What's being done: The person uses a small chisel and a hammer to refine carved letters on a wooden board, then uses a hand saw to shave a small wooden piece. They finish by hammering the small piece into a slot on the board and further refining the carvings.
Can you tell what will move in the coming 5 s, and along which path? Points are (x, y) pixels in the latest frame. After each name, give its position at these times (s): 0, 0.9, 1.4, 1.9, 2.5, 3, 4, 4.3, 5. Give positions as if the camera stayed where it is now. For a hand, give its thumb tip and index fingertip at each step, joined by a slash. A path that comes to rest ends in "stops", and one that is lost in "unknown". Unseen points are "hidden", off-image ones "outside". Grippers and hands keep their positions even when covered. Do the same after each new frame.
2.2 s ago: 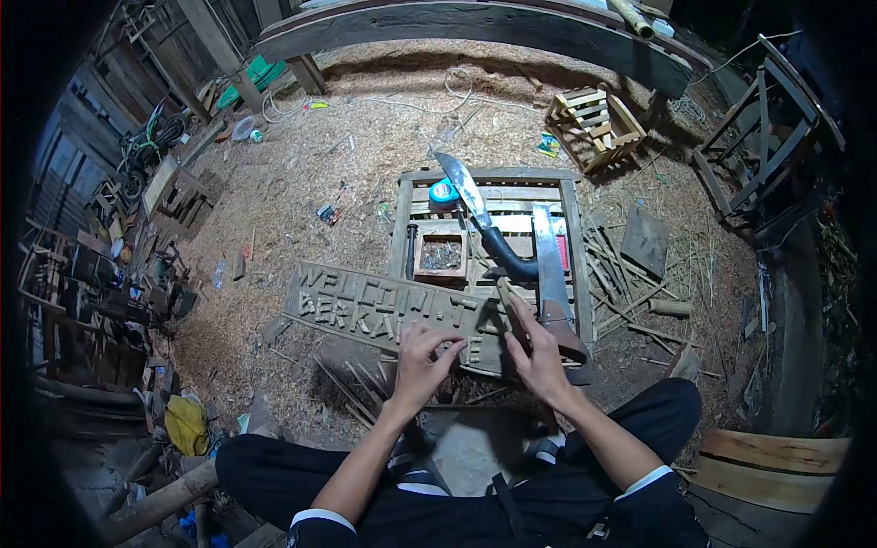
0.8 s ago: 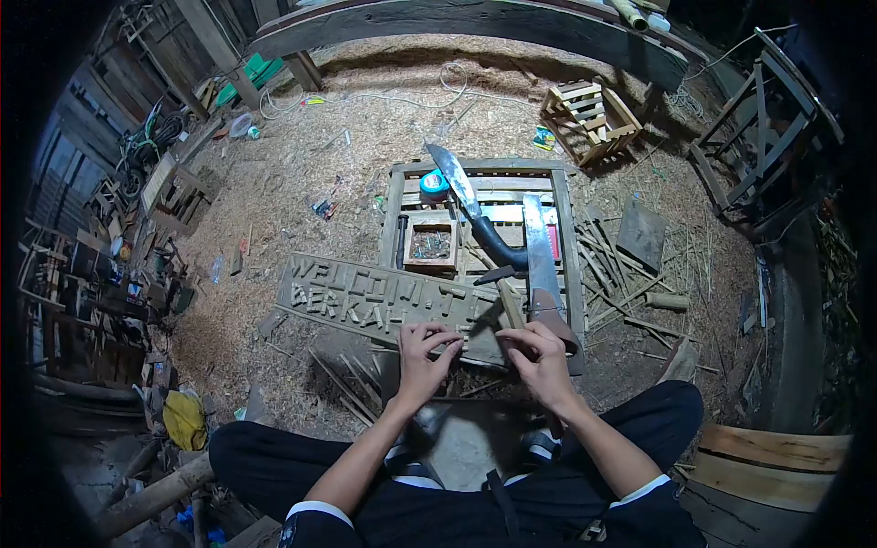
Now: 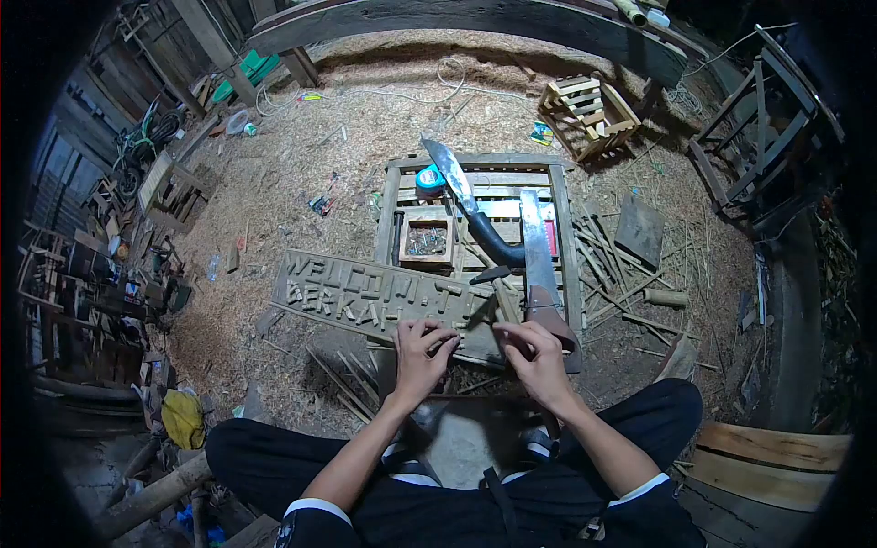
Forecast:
small hammer with wooden handle: (507, 307) (488, 348) (487, 348) (488, 344) (494, 341) (482, 350) (484, 348) (481, 350) (478, 353)
left hand: (454, 340)/(453, 332) (452, 343)/(450, 333) (453, 343)/(451, 333) (453, 343)/(454, 332) (457, 347)/(454, 328) (452, 346)/(450, 327) (460, 351)/(451, 325) (462, 361)/(453, 325) (459, 359)/(451, 326)
right hand: (507, 344)/(500, 321) (497, 363)/(491, 330) (496, 366)/(490, 332) (498, 365)/(492, 332) (500, 357)/(495, 327) (496, 367)/(485, 335) stops

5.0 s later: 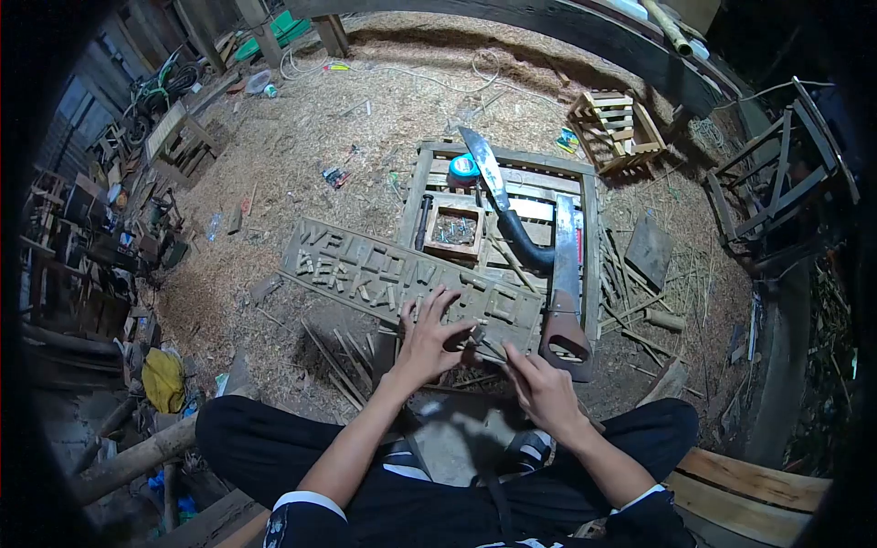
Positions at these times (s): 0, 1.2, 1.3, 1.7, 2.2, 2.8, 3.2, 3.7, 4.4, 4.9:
small hammer with wooden handle: (500, 352) (504, 353) (501, 350) (506, 353) (507, 352) (488, 361) (479, 367) (503, 343) (496, 333) (491, 342)
left hand: (474, 355)/(471, 320) (477, 358)/(473, 321) (477, 357)/(474, 320) (476, 358)/(473, 322) (475, 359)/(471, 322) (459, 341)/(475, 320) (463, 337)/(473, 321) (467, 354)/(469, 318) (469, 353)/(462, 305) (473, 356)/(462, 308)
right hand: (509, 366)/(504, 335) (510, 369)/(510, 338) (511, 367)/(509, 337) (506, 368)/(507, 338) (508, 368)/(507, 337) (494, 386)/(484, 354) (487, 386)/(477, 357) (514, 359)/(504, 327) (513, 348)/(500, 318) (509, 360)/(497, 329)

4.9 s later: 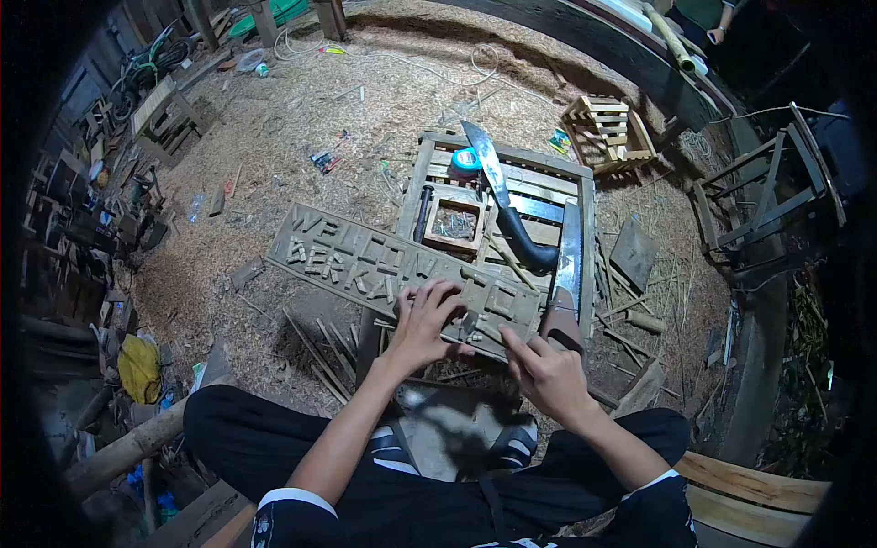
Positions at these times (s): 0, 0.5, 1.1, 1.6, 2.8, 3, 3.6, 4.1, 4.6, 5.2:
small hammer with wooden handle: (496, 338) (478, 366) (498, 342) (517, 326) (518, 330) (522, 330) (516, 337) (503, 346) (501, 345) (509, 337)
left hand: (472, 352)/(462, 303) (459, 332)/(462, 303) (469, 349)/(463, 302) (484, 338)/(482, 317) (468, 334)/(479, 302) (469, 333)/(481, 299) (465, 333)/(483, 301) (469, 324)/(485, 301) (470, 325)/(483, 300) (476, 336)/(485, 300)
right hand: (513, 356)/(503, 326) (495, 380)/(482, 351) (513, 362)/(505, 332) (526, 339)/(526, 312) (528, 343)/(525, 317) (528, 342)/(526, 318) (523, 350)/(519, 322) (513, 362)/(506, 331) (508, 361)/(504, 332) (518, 350)/(512, 325)

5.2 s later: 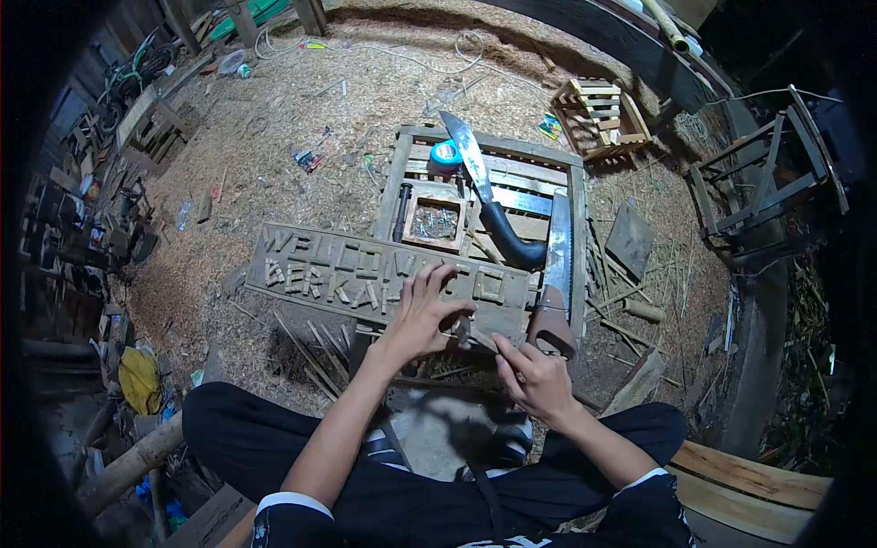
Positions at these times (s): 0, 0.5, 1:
small hammer with wooden handle: (492, 344) (499, 344) (512, 334)
right hand: (503, 357)/(495, 331) (509, 355)/(503, 329) (515, 346)/(511, 320)

